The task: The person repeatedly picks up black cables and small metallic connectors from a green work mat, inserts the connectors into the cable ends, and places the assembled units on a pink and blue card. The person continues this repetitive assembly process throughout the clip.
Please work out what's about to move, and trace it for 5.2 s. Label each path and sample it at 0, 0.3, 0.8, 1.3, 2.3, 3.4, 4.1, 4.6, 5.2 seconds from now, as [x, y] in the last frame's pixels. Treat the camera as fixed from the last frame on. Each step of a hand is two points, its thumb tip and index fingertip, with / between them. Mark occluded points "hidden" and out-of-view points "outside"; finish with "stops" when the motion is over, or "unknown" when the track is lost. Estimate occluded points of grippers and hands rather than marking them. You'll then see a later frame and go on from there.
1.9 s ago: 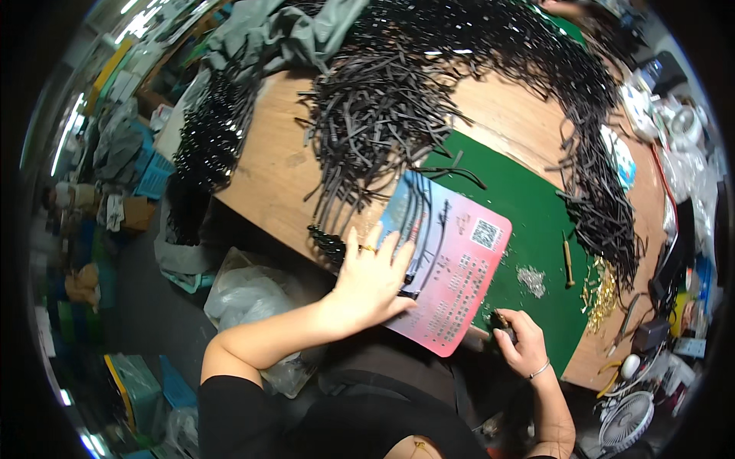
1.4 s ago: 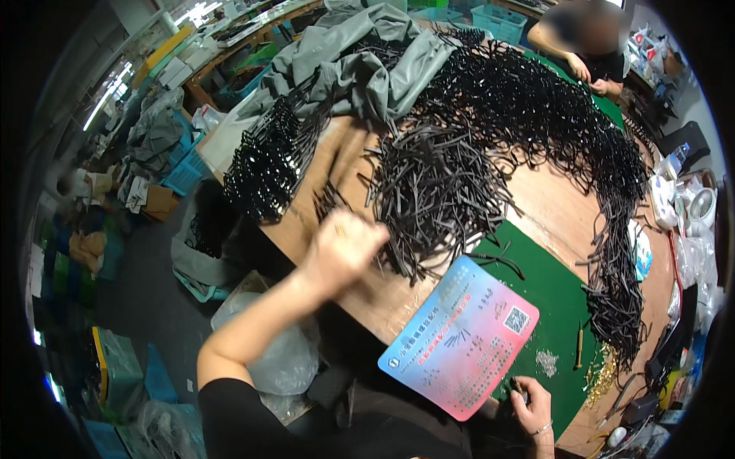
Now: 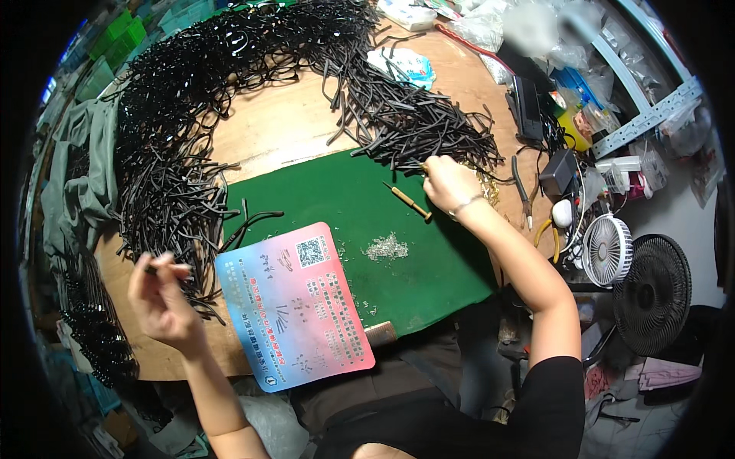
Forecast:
small electric screwdriver with brass tip: [430, 171] [426, 169] [404, 305] [406, 328] [422, 277] [416, 280] [385, 317] [378, 323] [377, 321]
black eyeglass temple arm: [155, 271] [277, 332] [374, 341] [392, 365] [357, 330] [343, 326] [351, 323] stops
small gold hinge connector: hidden hidden [379, 328] [399, 359] [357, 315] [345, 311] [352, 311] stops
left hand: [165, 274]/[147, 257] [286, 315]/[283, 292] [374, 343]/[382, 330] [390, 365]/[399, 349] [352, 329]/[353, 313] [343, 323]/[345, 308] stops
right hand: [428, 180]/[435, 174] [425, 181]/[425, 175] [389, 325]/[388, 315] [396, 354]/[391, 341] [410, 292]/[397, 270] [413, 293]/[390, 270] [381, 332]/[360, 317] [369, 322]/[357, 318] [366, 323]/[355, 311]

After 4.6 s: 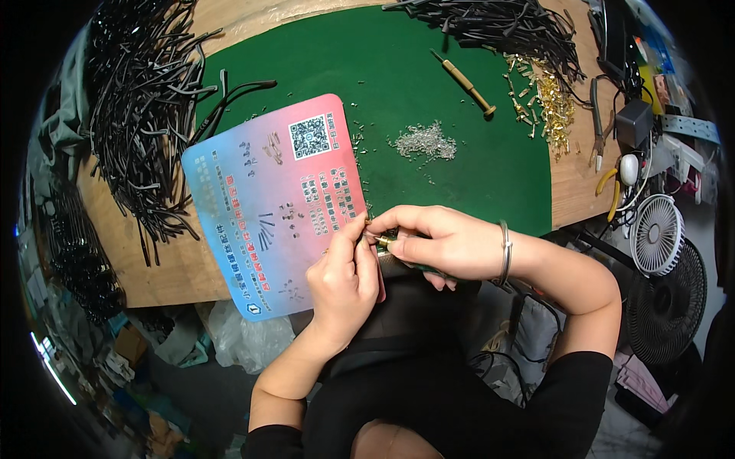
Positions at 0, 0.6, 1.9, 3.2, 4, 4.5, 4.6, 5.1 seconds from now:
small electric screwdriver with brass tip: [402, 249] [402, 245] [475, 200] [457, 226] [457, 225] [469, 198] [470, 199] [404, 243]
black eyeglass temple arm: [366, 239] [364, 238] [362, 26] [380, 296] [366, 268] [348, 253] [345, 256] [351, 253]
black eyeglass temple arm: hidden hidden outside [399, 302] [379, 260] [362, 242] [362, 242] [362, 235]
small gold hinge connector: [369, 221] [368, 218] [372, 22] [382, 270] [367, 262] [349, 246] [347, 249] [352, 245]
small gold hinge connector: hidden hidden hidden [417, 252] [388, 245] [368, 226] stops
left hand: [360, 236]/[361, 215] [360, 236]/[362, 213] [362, 31]/[357, 22] [403, 272]/[422, 251] [373, 268]/[384, 241] [358, 247]/[367, 221] [357, 248]/[366, 223] [356, 244]/[363, 214]
right hand: [391, 248]/[374, 234] [386, 248]/[373, 226] [456, 208]/[453, 193] [419, 237]/[414, 227] [444, 242]/[443, 202] [456, 214]/[439, 181] [456, 214]/[439, 180] [406, 262]/[381, 236]

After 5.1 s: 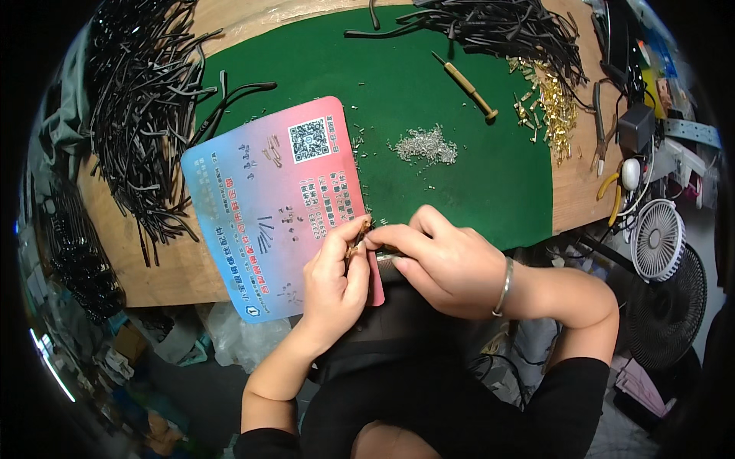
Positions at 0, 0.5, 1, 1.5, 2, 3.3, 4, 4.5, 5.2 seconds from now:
small electric screwdriver with brass tip: [402, 248] [404, 247] [397, 245] [324, 97] outside [421, 248] [431, 232] [427, 239] [404, 237]
black eyeglass temple arm: [349, 257] [354, 254] [352, 249] [295, 263] [341, 240] [356, 280] [354, 289] stops
black eyeglass temple arm: [361, 240] [361, 235] [359, 233] [300, 230] [323, 285] [288, 267] [297, 278] [301, 279] [277, 231]
black eyeglass front frame: hidden hidden hidden hidden [239, 11] [364, 287] [353, 293] [350, 299] [349, 299]
small gold hinge connector: [366, 226] [365, 220] [364, 217] [298, 198] hidden hidden hidden hidden hidden
left hand: [355, 249]/[361, 218] [357, 249]/[360, 212] [354, 246]/[362, 211] [301, 220]/[308, 198] [317, 250]/[313, 184] [336, 234]/[336, 224] [329, 246]/[341, 226] [334, 245]/[346, 230] [337, 235]/[342, 225]
right hand: [404, 267]/[379, 241] [390, 250]/[371, 234] [383, 249]/[368, 224] [294, 105]/[320, 100] [249, 12]/[261, 7] [406, 273]/[401, 219] [428, 251]/[398, 225] [420, 253]/[387, 232] [392, 259]/[364, 238]

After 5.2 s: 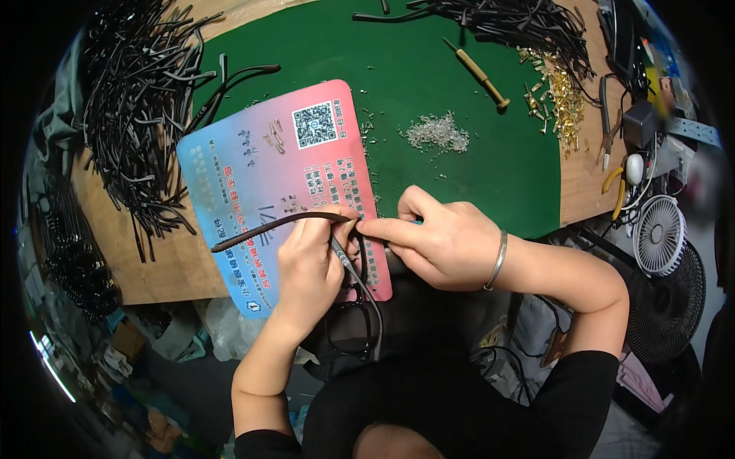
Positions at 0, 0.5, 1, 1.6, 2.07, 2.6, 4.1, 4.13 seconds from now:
small electric screwdriver with brass tip: [413, 227] [414, 227] [399, 231] [408, 204] [464, 215] [453, 216] [413, 259] [412, 258]
black eyeglass temple arm: [361, 283] [367, 289] [368, 285] [363, 213] [353, 286] [375, 350] [344, 344] [344, 344]
black eyeglass temple arm: [279, 221] [286, 241] [288, 230] [267, 151] [260, 158] [262, 154] [228, 133] [229, 131]
black eyeglass front frame: [355, 293] [355, 292] [358, 289] [350, 220] [350, 214] [345, 204] stops
left hand: [343, 225]/[348, 214] [337, 229]/[350, 215] [333, 236]/[350, 212] [311, 155]/[313, 134] [342, 278]/[345, 265] [373, 284]/[378, 270] [367, 270]/[363, 270] [368, 270]/[363, 270]
right hand: [401, 251]/[372, 228] [403, 246]/[371, 228] [396, 241]/[382, 213] [400, 225]/[384, 180] [446, 230]/[426, 199] [442, 230]/[417, 196] [423, 272]/[383, 261] [421, 269]/[382, 257]

